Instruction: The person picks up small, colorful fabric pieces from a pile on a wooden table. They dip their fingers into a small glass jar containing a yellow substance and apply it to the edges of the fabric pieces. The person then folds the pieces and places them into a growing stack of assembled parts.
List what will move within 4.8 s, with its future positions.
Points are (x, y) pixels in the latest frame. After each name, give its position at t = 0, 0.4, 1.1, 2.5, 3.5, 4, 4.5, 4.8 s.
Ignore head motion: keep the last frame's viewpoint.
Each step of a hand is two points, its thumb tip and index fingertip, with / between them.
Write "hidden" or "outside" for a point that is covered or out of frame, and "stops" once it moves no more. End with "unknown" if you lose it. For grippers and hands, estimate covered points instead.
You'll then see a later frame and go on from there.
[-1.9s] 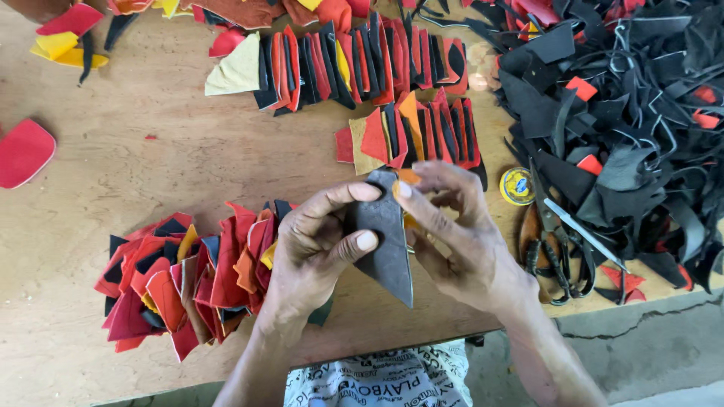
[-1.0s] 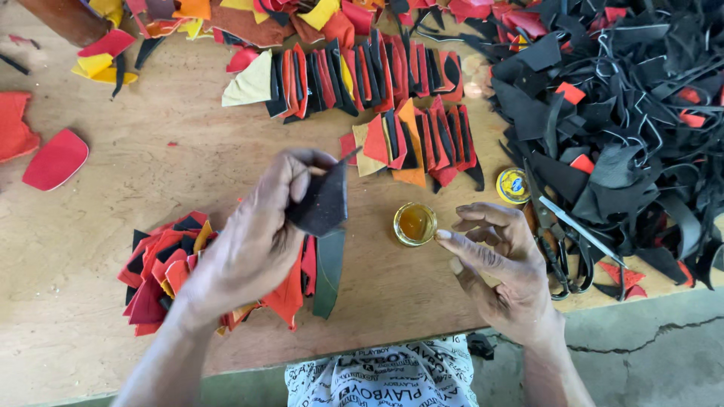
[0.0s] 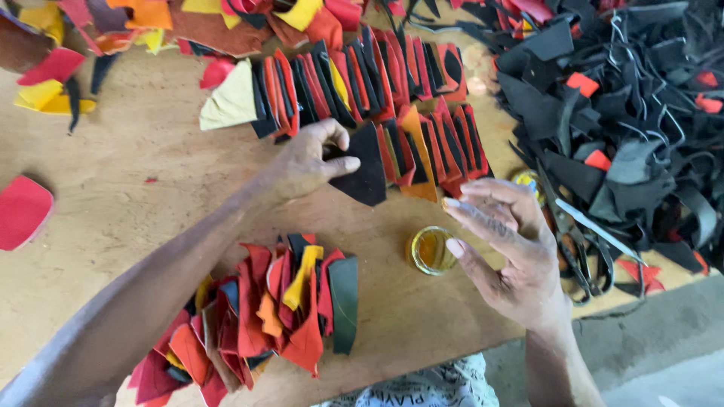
black triangular leather piece: (362, 167) (374, 164) (372, 164) (358, 207) stops
long dark green leather piece: (343, 302) (343, 302) (343, 302) (356, 291) (371, 299) (380, 302) (367, 277) (356, 263)
left hand: (358, 167)/(344, 151) (361, 167)/(348, 151) (357, 165)/(351, 157) (344, 280)/(328, 261) (367, 303)/(365, 250) (372, 308)/(375, 251) (367, 295)/(354, 217) (357, 285)/(339, 203)
right hand: (454, 247)/(454, 208) (456, 242)/(455, 200) (422, 298)/(435, 193) (453, 286)/(432, 244) (418, 344)/(424, 241) (411, 341)/(404, 243) (400, 341)/(383, 268) (396, 337)/(379, 295)

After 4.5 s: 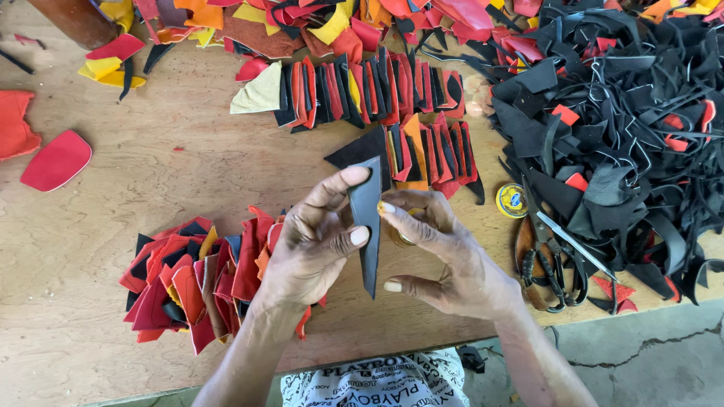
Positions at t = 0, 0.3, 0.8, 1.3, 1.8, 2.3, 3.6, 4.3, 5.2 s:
long dark green leather piece: (366, 220) (359, 210) (357, 205) (375, 229) (383, 241) (368, 209) (371, 127) (374, 152) (370, 155)
left hand: (365, 237)/(362, 174) (357, 228)/(351, 164) (359, 224)/(347, 161) (370, 245)/(374, 184) (374, 254)/(383, 199) (365, 225)/(358, 168) (358, 163)/(362, 151) (370, 180)/(369, 148) (332, 238)/(332, 232)
right hand: (387, 292)/(380, 211) (385, 290)/(375, 231) (382, 302)/(371, 262) (398, 249)/(389, 211) (409, 212)/(411, 162) (391, 279)/(368, 252) (437, 228)/(443, 189) (435, 224)/(439, 181) (431, 270)/(417, 221)

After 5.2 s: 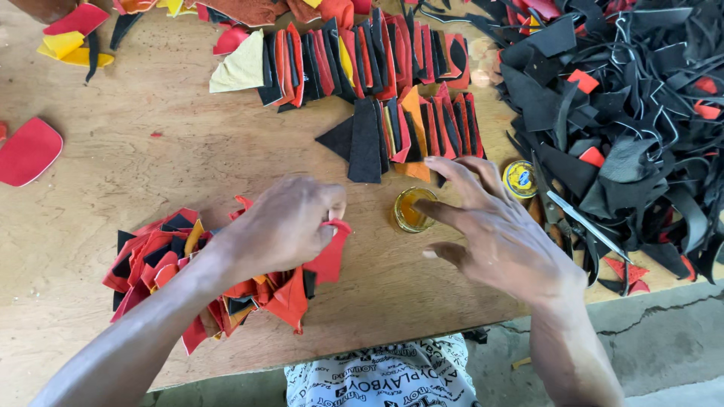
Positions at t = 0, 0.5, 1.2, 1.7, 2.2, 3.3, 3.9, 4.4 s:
red leather piece: (329, 253) (345, 234) (335, 211) (368, 234) (370, 242) (352, 217) (359, 233) (369, 246)
left hand: (326, 227)/(326, 220) (332, 205)/(322, 201) (338, 221)/(333, 175) (361, 241)/(360, 180) (361, 244)/(367, 182) (343, 224)/(338, 164) (349, 238)/(347, 177) (359, 251)/(361, 190)
right hand: (432, 260)/(416, 209) (428, 250)/(414, 208) (441, 257)/(443, 222) (391, 286)/(406, 191) (384, 289)/(390, 193) (381, 320)/(368, 278) (397, 259)/(379, 223) (403, 227)/(399, 183)

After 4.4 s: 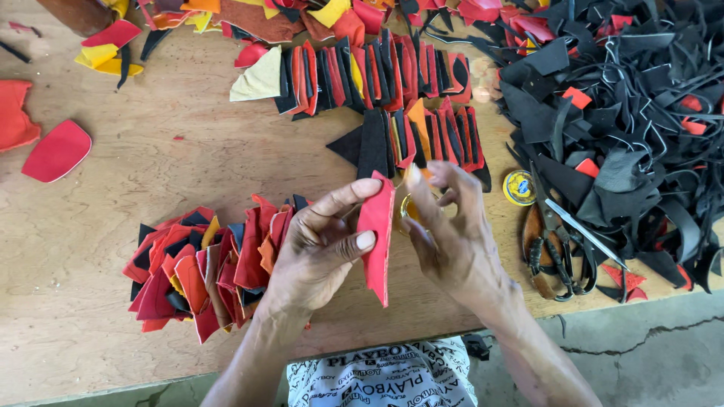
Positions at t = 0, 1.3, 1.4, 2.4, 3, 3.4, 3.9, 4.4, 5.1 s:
red leather piece: (378, 236) (354, 214) (355, 212) (371, 139) (369, 145) stops
left hand: (368, 243)/(372, 188) (346, 215)/(324, 151) (352, 211)/(339, 178) (358, 164)/(360, 146) (352, 176)/(358, 156) (352, 178)/(361, 163) (317, 254)/(319, 245) (319, 269)/(325, 243) (318, 267)/(325, 244)
right hand: (409, 227)/(406, 181) (403, 311)/(376, 302) (406, 308)/(385, 297) (455, 227)/(456, 193) (452, 218)/(456, 179) (440, 238)/(442, 187) (440, 261)/(427, 206) (436, 250)/(428, 218) (445, 262)/(430, 218)

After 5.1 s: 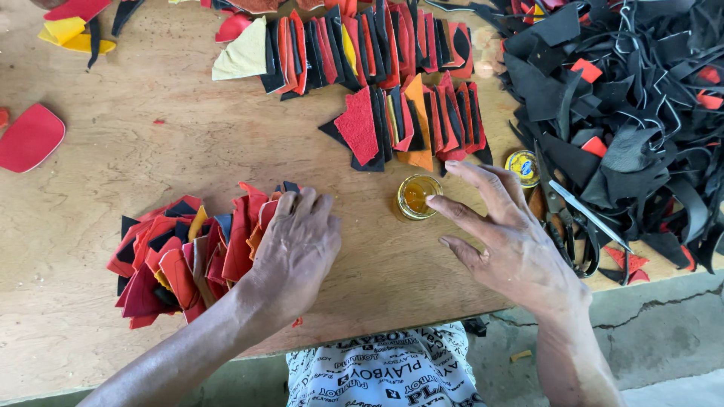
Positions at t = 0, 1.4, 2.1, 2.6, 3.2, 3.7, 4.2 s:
short dark green leather piece: hidden (318, 161) (311, 147) (291, 134) (372, 219) (371, 212) (357, 188)
left hand: (313, 256)/(318, 232) (326, 196)/(322, 180) (307, 158)/(317, 171) (290, 167)/(280, 105) (364, 234)/(372, 182) (363, 226)/(371, 174) (352, 198)/(353, 153)
right hand: (443, 249)/(428, 205) (448, 235)/(461, 192) (441, 236)/(446, 188) (436, 238)/(442, 190) (411, 304)/(416, 199) (395, 289)/(400, 191) (380, 268)/(375, 208)

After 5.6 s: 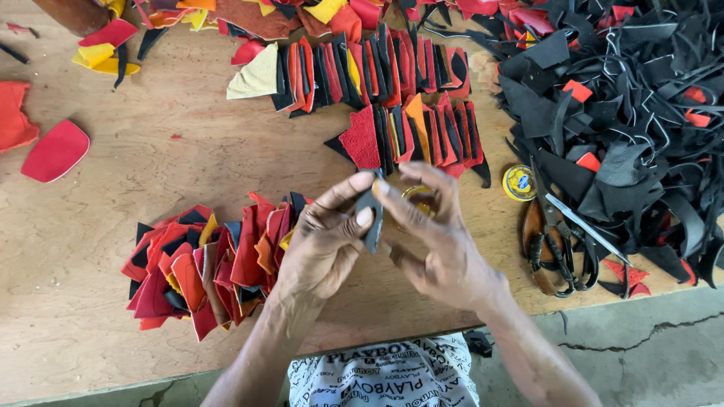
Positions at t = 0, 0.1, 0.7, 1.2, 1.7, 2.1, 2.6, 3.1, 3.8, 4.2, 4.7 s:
short dark green leather piece: (370, 211) (366, 198) (364, 193) (334, 160) (359, 137) stops
narrow black leather strip: (320, 260) (320, 260) (320, 260) (320, 260) (320, 260) (320, 260) (320, 260) (323, 269) (328, 283) (354, 234) (347, 233)
left hand: (362, 216)/(366, 179) (357, 209)/(360, 172) (354, 200)/(355, 161) (316, 196)/(322, 176) (351, 148)/(351, 137) (352, 152)/(352, 143) (347, 157)/(347, 151) (325, 251)/(327, 237) (362, 259)/(355, 253) (344, 210)/(331, 193) (337, 205)/(341, 194)
right hand: (392, 246)/(378, 191) (394, 261)/(372, 217) (400, 259)/(381, 234) (411, 259)/(401, 242) (444, 234)/(447, 203) (452, 229)/(456, 197) (446, 234)/(446, 195) (435, 256)/(419, 211) (442, 249)/(428, 211) (447, 245)/(447, 212) (405, 270)/(414, 208)

